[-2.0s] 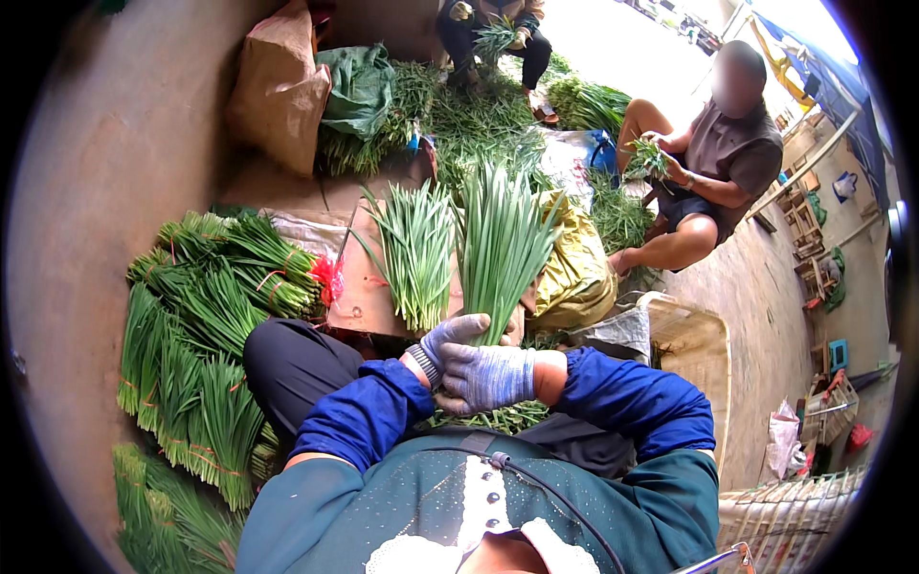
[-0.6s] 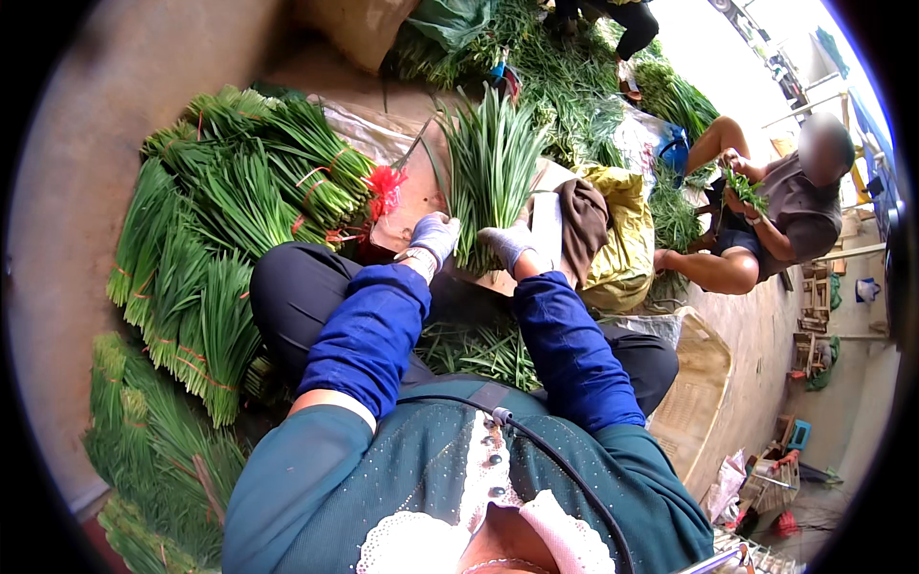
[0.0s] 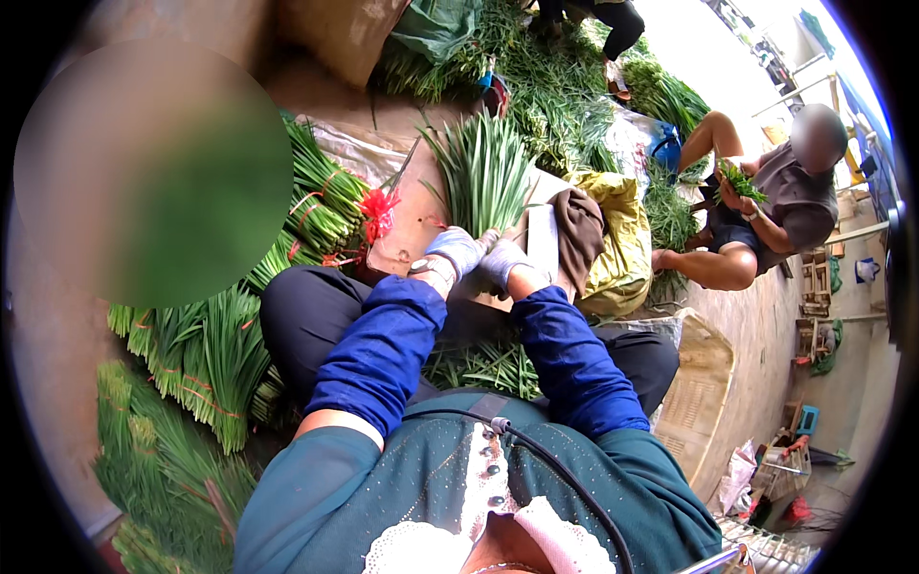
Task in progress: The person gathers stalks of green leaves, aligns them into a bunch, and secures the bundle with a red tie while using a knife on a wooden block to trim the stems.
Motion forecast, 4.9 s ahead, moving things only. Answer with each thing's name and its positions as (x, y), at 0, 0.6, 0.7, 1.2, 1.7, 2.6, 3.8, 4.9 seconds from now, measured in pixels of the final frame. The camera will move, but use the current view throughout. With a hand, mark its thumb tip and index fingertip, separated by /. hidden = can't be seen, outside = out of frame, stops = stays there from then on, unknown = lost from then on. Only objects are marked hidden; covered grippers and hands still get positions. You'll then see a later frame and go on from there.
bunch of pale-stemmed green leaves: (482, 184) (489, 189) (487, 197) (471, 184) (460, 175) (465, 183) (481, 193) (481, 193)
bunch of dark green leaves: hidden hidden hidden hidden hidden (624, 379) (677, 386) (708, 205)
left hand: (495, 230)/(459, 247) (489, 241)/(457, 241) (495, 243)/(464, 243) (465, 223)/(426, 216) (446, 214)/(410, 213) (450, 227)/(411, 196) (667, 393)/(691, 350) (693, 130)/(680, 101)
right hand: (468, 255)/(494, 246) (474, 288)/(503, 248) (499, 290)/(525, 250) (711, 420)/(713, 411) (632, 433)/(634, 432) (608, 348)/(621, 345) (675, 390)/(683, 369) (672, 343)/(680, 334)

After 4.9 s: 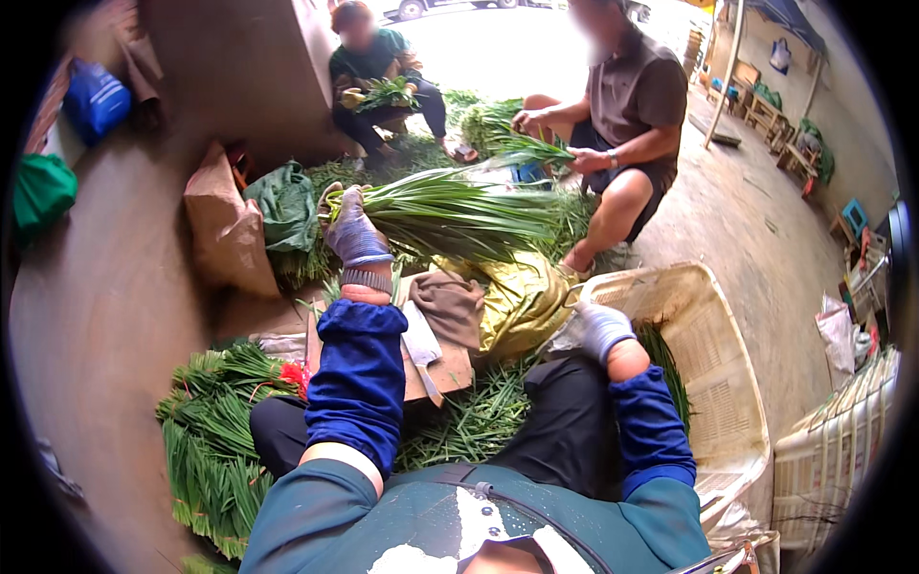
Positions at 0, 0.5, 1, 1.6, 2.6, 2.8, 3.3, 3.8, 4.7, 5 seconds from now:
bunch of dark green leaves: (438, 212) (447, 338) (423, 327) (444, 330) (351, 352) (348, 359) (321, 359) (328, 332) (367, 345) (360, 345)
left hand: (358, 192)/(336, 186) (472, 403)/(476, 396) (456, 466)/(478, 467) (412, 400)/(424, 363) (334, 325)/(335, 306) (312, 327)/(313, 310) (263, 338)/(262, 317) (322, 322)/(335, 308) (322, 316)/(337, 309) (312, 316)/(321, 306)
right hand: (568, 326)/(578, 312) (500, 346)/(453, 352) (452, 392)/(430, 402) (453, 383)/(433, 376) (443, 378)/(432, 367) (467, 353)/(454, 359) (467, 403)/(470, 399) (394, 406)/(398, 341) (481, 359)/(465, 336) (484, 347)/(467, 328)

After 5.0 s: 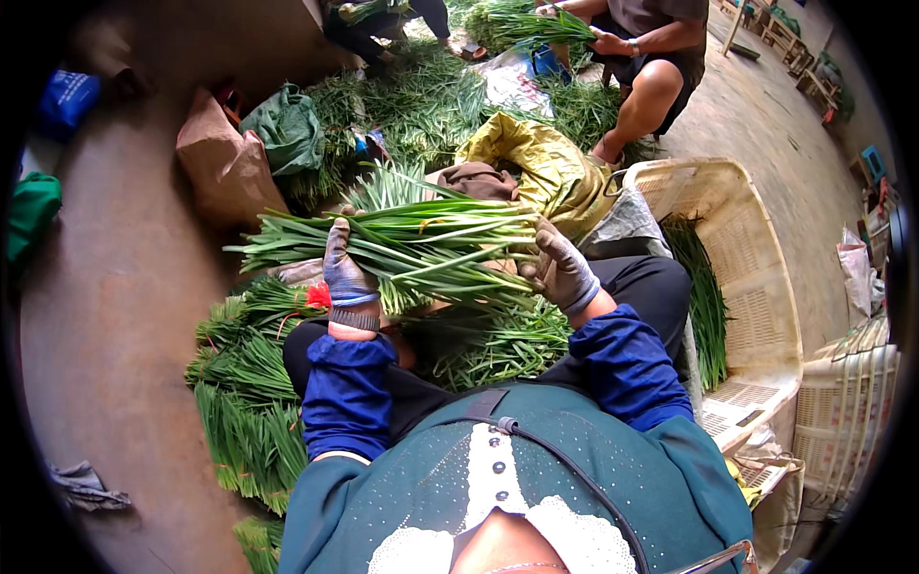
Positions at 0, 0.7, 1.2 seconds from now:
right hand: (544, 232)/(518, 214) (490, 258)/(488, 246) (491, 258)/(481, 249)

